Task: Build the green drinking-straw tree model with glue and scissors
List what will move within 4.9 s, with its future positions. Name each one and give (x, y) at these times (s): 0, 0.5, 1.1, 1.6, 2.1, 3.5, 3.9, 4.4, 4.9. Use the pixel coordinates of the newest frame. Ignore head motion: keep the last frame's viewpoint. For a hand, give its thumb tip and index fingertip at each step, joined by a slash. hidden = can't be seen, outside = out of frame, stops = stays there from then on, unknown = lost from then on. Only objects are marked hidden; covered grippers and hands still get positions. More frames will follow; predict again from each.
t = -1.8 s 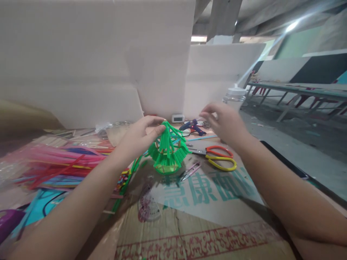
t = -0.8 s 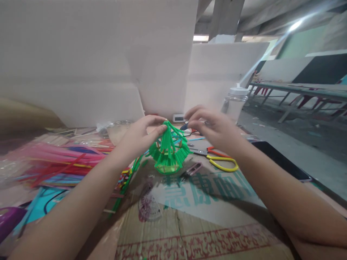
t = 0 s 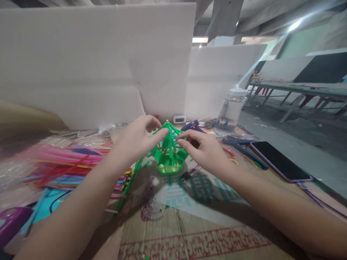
left hand: (168, 130)/(161, 129) (171, 136)/(158, 147) (169, 133)/(162, 144) (171, 132)/(163, 144) (168, 132)/(162, 144) (169, 134)/(166, 139) (170, 134)/(165, 144) (160, 126)/(155, 131) (142, 113)/(131, 129)
right hand: (177, 141)/(177, 143) (171, 140)/(170, 144) (172, 138)/(170, 140) (170, 139)/(168, 141) (173, 143)/(177, 141) (168, 158)/(169, 152) (168, 159)/(170, 153) (170, 155)/(173, 149) (175, 144)/(179, 134)

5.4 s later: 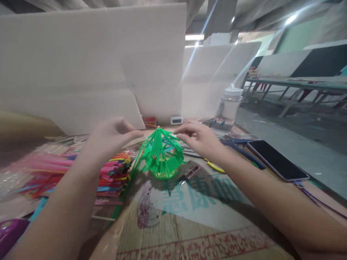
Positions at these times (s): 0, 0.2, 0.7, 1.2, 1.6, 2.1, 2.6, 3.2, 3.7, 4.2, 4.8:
left hand: (144, 132)/(134, 137) (142, 128)/(136, 142) (154, 139)/(159, 133) (156, 138)/(160, 136) (155, 138)/(158, 137) (155, 138)/(157, 137) (155, 138)/(157, 136) (154, 139)/(155, 137) (153, 138)/(154, 137) (153, 139)/(154, 138) (147, 130)/(150, 134)
right hand: (176, 135)/(172, 134) (168, 132)/(163, 134) (165, 137)/(160, 138) (166, 137)/(164, 138) (181, 133)/(179, 134) (186, 130)/(186, 135) (178, 160)/(173, 153) (190, 151)/(193, 156) (200, 147)/(196, 149) (210, 126)/(209, 134) (207, 124)/(204, 126)

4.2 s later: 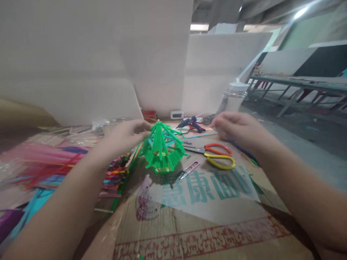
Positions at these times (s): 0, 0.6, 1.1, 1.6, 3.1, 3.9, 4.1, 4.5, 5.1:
left hand: (153, 132)/(154, 131) (148, 122)/(150, 127) (125, 107)/(119, 128) (139, 117)/(137, 129) (155, 136)/(157, 130) (153, 137)/(157, 132) (153, 137)/(157, 132) (154, 136)/(158, 131) (150, 123)/(153, 120)
right hand: (214, 121)/(212, 129) (212, 119)/(208, 121) (182, 128)/(183, 135) (175, 147)/(177, 129) (181, 162)/(181, 160) (177, 168)/(179, 166) (177, 168)/(179, 167) (178, 167)/(180, 161) (186, 146)/(180, 134)

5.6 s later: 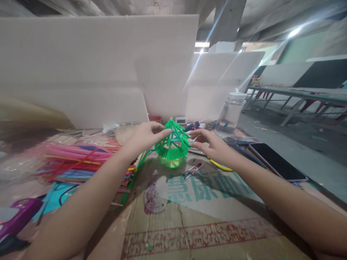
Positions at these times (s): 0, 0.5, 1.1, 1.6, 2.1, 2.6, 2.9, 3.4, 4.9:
left hand: (172, 131)/(167, 135) (170, 129)/(166, 140) (169, 130)/(162, 137) (156, 148)/(155, 139) (160, 148)/(160, 144) (161, 149)/(162, 145) (158, 149)/(163, 146) (155, 139)/(155, 135) (159, 144)/(156, 131)
right hand: (192, 143)/(188, 136) (191, 146)/(186, 138) (189, 149)/(184, 136) (185, 156)/(187, 137) (179, 161)/(175, 156) (180, 159)/(174, 156) (180, 159)/(176, 158) (186, 157)/(184, 153) (187, 146)/(187, 143)

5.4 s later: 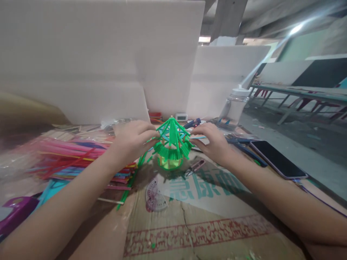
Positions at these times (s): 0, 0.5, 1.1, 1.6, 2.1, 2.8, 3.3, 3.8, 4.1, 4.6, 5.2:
left hand: (158, 139)/(158, 138) (159, 140)/(160, 133) (158, 138)/(164, 124) (153, 140)/(161, 127) stops
right hand: (190, 140)/(191, 136) (190, 137)/(187, 135) (189, 140)/(184, 141) (186, 138)/(184, 135) (187, 136)/(182, 135) (183, 142)/(182, 134) (186, 138)/(182, 135) (185, 138)/(183, 136) (187, 138)/(182, 135) (190, 138)/(187, 139) (192, 137)/(190, 130)

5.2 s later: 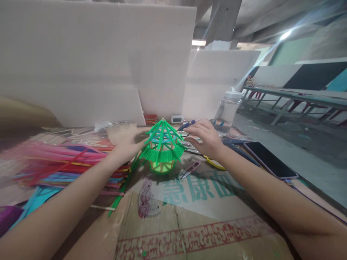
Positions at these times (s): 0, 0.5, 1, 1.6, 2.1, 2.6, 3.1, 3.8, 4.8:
left hand: (154, 139)/(156, 130) (155, 140)/(156, 129) (155, 140)/(156, 129) (153, 140)/(153, 128) (145, 144)/(152, 128) (153, 143)/(155, 132) stops
right hand: (185, 140)/(183, 132) (183, 141)/(180, 139) (182, 140)/(179, 138) (179, 135)/(176, 134) (179, 137)/(174, 136) (182, 137)/(176, 132) (183, 134)/(181, 138) (183, 138)/(179, 139) (177, 156)/(178, 150)

